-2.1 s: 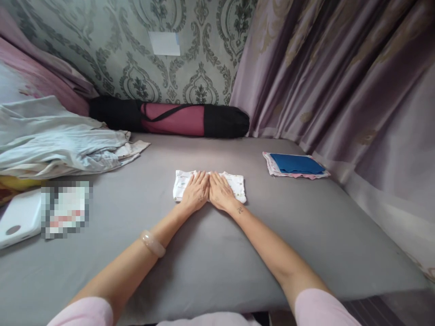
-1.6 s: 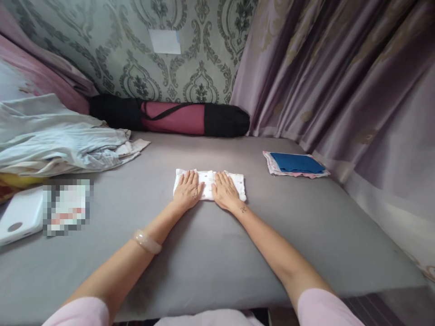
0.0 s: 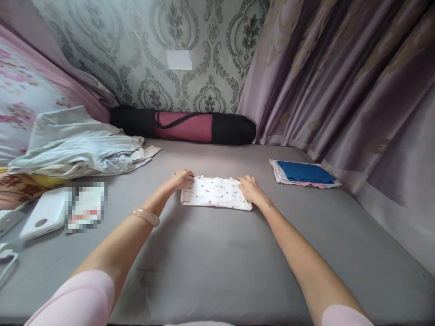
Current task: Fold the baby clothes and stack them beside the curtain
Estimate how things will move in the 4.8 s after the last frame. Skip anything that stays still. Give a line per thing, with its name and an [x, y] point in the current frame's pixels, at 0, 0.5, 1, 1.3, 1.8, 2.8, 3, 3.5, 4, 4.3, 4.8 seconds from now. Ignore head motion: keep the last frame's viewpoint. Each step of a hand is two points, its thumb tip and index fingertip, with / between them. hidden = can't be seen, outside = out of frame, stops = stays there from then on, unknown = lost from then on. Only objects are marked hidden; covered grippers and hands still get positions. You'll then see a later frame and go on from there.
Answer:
white patterned baby garment: [216, 192] [216, 191] [219, 169] [216, 196] [215, 200] stops
left hand: [192, 180]/[193, 178] [195, 178]/[194, 177] [190, 161]/[190, 159] [182, 196]/[191, 198] [177, 212]/[189, 211] [209, 196]/[204, 184] [208, 197]/[201, 184] [190, 196]/[190, 186] [210, 195]/[206, 183] [210, 195]/[205, 184] [214, 198]/[213, 187]
right hand: [240, 184]/[237, 180] [241, 184]/[239, 184] [252, 171]/[248, 168] [251, 203]/[241, 204] [253, 212]/[244, 217] [217, 196]/[219, 185] [224, 197]/[226, 185] [242, 199]/[242, 188] [231, 197]/[233, 185] [230, 198]/[233, 187] [220, 200]/[220, 187]

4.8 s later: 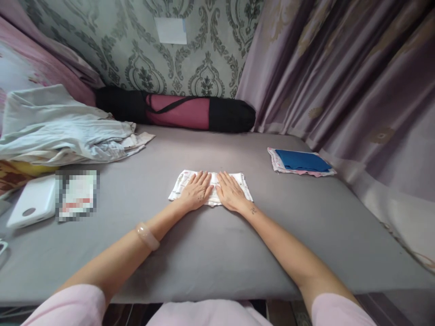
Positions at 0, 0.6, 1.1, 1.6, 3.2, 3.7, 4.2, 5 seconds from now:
white patterned baby garment: [211, 188] [210, 188] [211, 188] [212, 187] [215, 189] [221, 191] [259, 188] [321, 159]
left hand: [212, 186]/[211, 175] [190, 181]/[188, 170] [185, 184]/[185, 174] [175, 177]/[178, 172] [184, 186]/[176, 186] unknown
right hand: [218, 187]/[218, 175] [206, 185]/[208, 173] [195, 183]/[198, 171] [183, 184]/[187, 171] [242, 188]/[242, 188] [241, 190]/[239, 186] [274, 185]/[270, 182] [341, 159]/[338, 157]

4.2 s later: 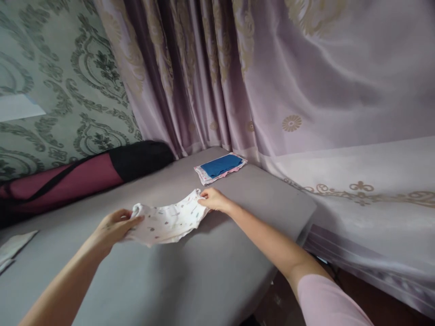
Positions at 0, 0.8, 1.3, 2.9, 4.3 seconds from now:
white patterned baby garment: [169, 222] [225, 151] [223, 150] [202, 168] [148, 187]
right hand: [199, 202]/[197, 201] [239, 151]/[238, 151] [237, 150]/[236, 149] [204, 168]/[200, 163] [118, 235]/[124, 222]

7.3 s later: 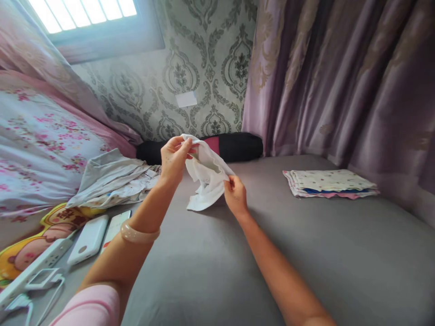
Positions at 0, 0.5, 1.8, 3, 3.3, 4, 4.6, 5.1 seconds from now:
white baby shirt with bear print: [207, 175] [221, 192] [227, 202] [214, 194] [219, 171] [225, 176] [227, 176] [226, 180]
left hand: [195, 138]/[191, 141] [192, 160]/[188, 171] [206, 182]/[205, 186] [186, 154]/[188, 158] [194, 151]/[194, 153] [200, 148]/[199, 149] [201, 145]/[201, 146] [197, 145]/[199, 147]
right hand: [226, 180]/[225, 180] [244, 173]/[244, 169] [247, 180]/[248, 182] [239, 151]/[240, 153] [241, 150]/[241, 152] [248, 146]/[251, 151] [244, 147]/[246, 150] [251, 140]/[250, 142]

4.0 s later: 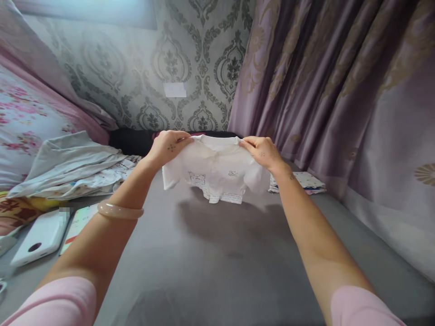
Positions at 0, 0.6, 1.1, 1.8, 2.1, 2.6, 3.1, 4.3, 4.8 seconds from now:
white baby shirt with bear print: [215, 168] [219, 168] [216, 172] [206, 197] [206, 237] [206, 230] [205, 212] stops
left hand: [194, 140]/[192, 141] [197, 136]/[194, 138] [191, 137]/[191, 140] [166, 141]/[167, 138] [187, 183]/[185, 187] [189, 186]/[190, 188] [191, 177]/[191, 178] [195, 177]/[198, 178] [205, 183]/[199, 177]
right hand: [239, 143]/[240, 148] [237, 143]/[236, 147] [242, 138]/[239, 140] [259, 148]/[252, 147] [228, 179]/[228, 183] [223, 187]/[223, 190] [223, 178]/[223, 179] [219, 177]/[217, 179] [211, 183]/[216, 176]

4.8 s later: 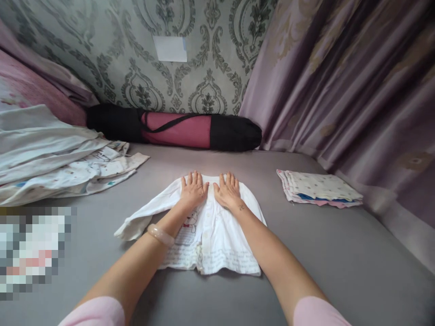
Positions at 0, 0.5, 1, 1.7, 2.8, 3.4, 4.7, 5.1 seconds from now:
left hand: [207, 183]/[201, 174] [207, 183]/[200, 174] [204, 177]/[201, 173] [238, 191]/[237, 183] [247, 200]/[241, 184] [244, 196]/[242, 184] stops

